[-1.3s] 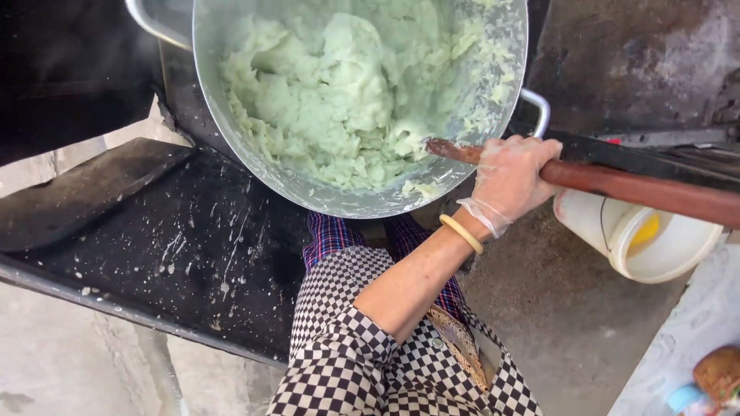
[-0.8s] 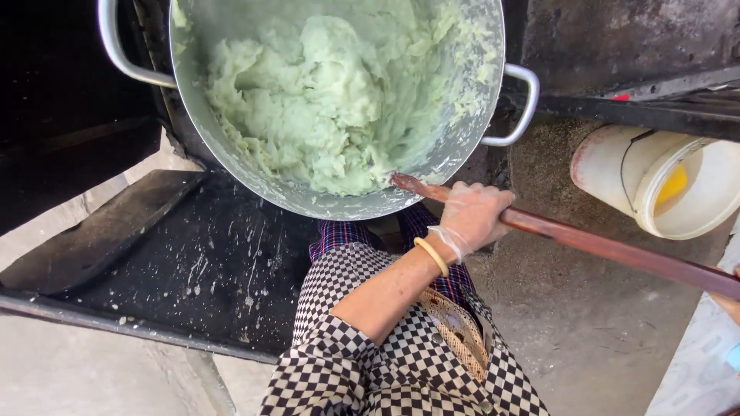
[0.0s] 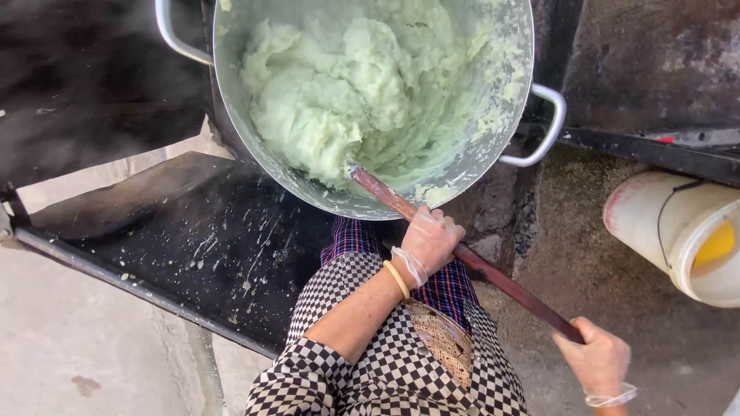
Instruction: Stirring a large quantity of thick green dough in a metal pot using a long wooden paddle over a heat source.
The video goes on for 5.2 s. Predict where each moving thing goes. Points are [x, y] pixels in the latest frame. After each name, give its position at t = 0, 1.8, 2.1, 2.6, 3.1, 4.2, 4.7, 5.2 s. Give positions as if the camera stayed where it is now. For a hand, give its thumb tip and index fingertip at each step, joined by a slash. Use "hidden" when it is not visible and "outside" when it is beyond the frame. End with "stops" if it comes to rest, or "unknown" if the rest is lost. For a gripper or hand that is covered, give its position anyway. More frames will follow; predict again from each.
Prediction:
long wooden paddle: [445, 240] [552, 243] [446, 229] [444, 223] [422, 201] [575, 208] [557, 236] [494, 263]
left hand: [457, 241]/[451, 241] [557, 246]/[549, 240] [477, 248]/[466, 246] [472, 235]/[467, 241] [482, 237]/[474, 234] [612, 230]/[611, 198] [543, 240]/[538, 227] [481, 258]/[472, 254]
right hand: [554, 334]/[568, 335] outside [591, 328]/[591, 313] [565, 304]/[566, 306] [517, 307]/[517, 309] unknown

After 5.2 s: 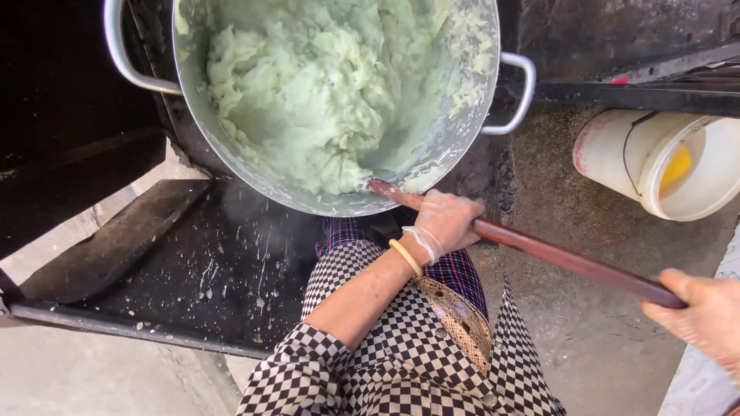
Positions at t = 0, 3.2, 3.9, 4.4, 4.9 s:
long wooden paddle: [491, 231] [671, 19] outside outside outside
left hand: [481, 230]/[471, 228] [654, 35]/[646, 10] outside outside outside
right hand: [647, 301]/[671, 308] outside outside outside outside

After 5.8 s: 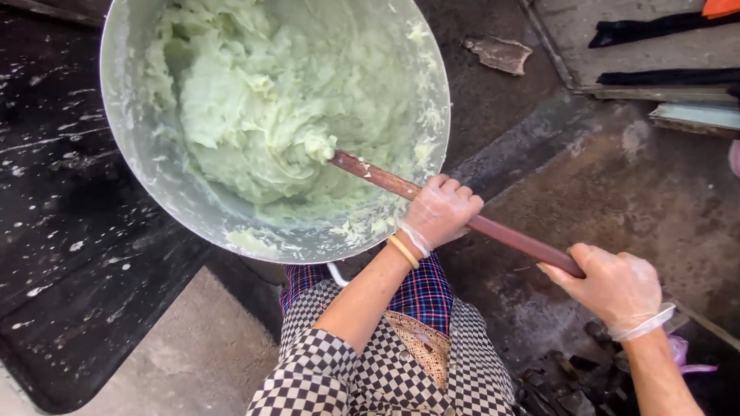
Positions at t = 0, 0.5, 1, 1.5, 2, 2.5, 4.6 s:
long wooden paddle: [445, 208] [419, 192] [394, 176] [446, 193] [570, 118] [534, 158] [531, 150]
left hand: [469, 204]/[465, 210] [468, 196]/[467, 210] [479, 199]/[467, 213] [502, 244]/[497, 242] [606, 139]/[617, 110] [543, 174]/[527, 155] [610, 158]/[591, 143]
right hand: [548, 270]/[588, 275] [543, 261]/[584, 269] [523, 254]/[554, 259] [581, 332]/[605, 320] unknown

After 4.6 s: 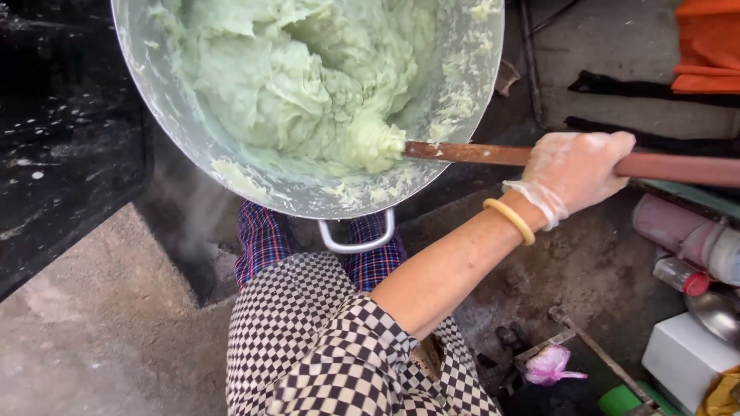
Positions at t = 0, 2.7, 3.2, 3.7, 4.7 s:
long wooden paddle: [532, 157] [554, 253] [498, 223] [496, 208] [474, 118]
left hand: [620, 174]/[609, 158] [669, 356]/[653, 349] [574, 311]/[564, 305] [539, 263]/[533, 259] [534, 184]/[539, 176]

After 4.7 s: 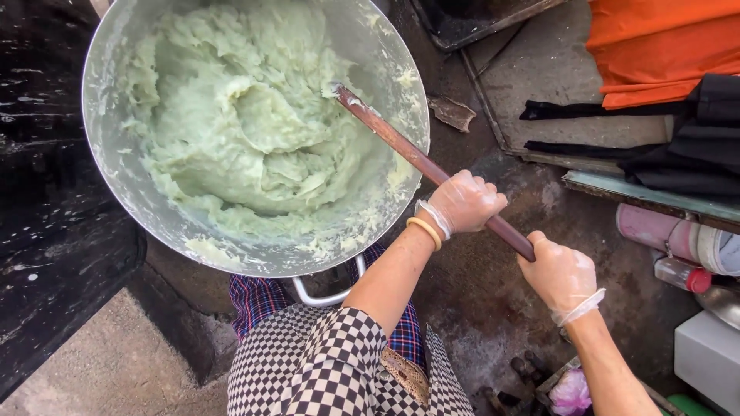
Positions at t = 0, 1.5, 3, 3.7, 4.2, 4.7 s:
long wooden paddle: [422, 163] [383, 148] [419, 234] [459, 257] [437, 226] [422, 228]
left hand: [487, 213]/[488, 206] [483, 184]/[481, 195] [521, 302]/[516, 309] [620, 337]/[615, 365] [510, 264]/[506, 260] [490, 255]/[487, 260]
right hand: [517, 262]/[531, 247] [506, 224]/[517, 231] unknown

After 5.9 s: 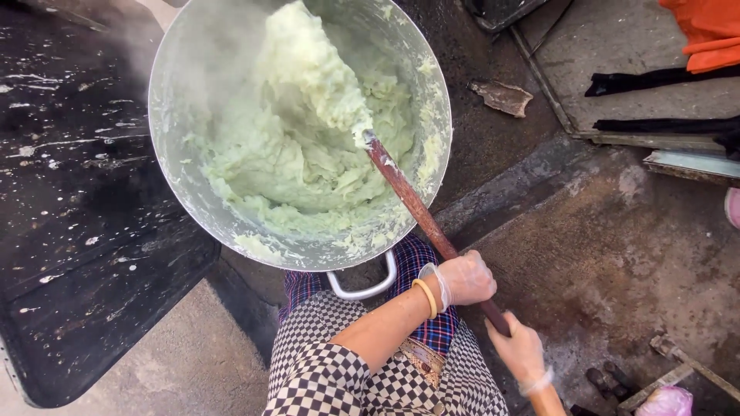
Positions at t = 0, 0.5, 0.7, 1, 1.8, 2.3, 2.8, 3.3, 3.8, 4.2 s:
long wooden paddle: [410, 201] [518, 235] [504, 242] [508, 198] [458, 199] [457, 194] [452, 188] [446, 181] [443, 175] [443, 173]
left hand: [488, 286]/[481, 287] [669, 358]/[657, 340] [679, 331]/[660, 332] [599, 217]/[581, 215] [527, 233]/[527, 230] [523, 220]/[522, 219] [518, 209]/[518, 210] [517, 198]/[513, 202] [513, 191]/[511, 194] [511, 188]/[508, 190]

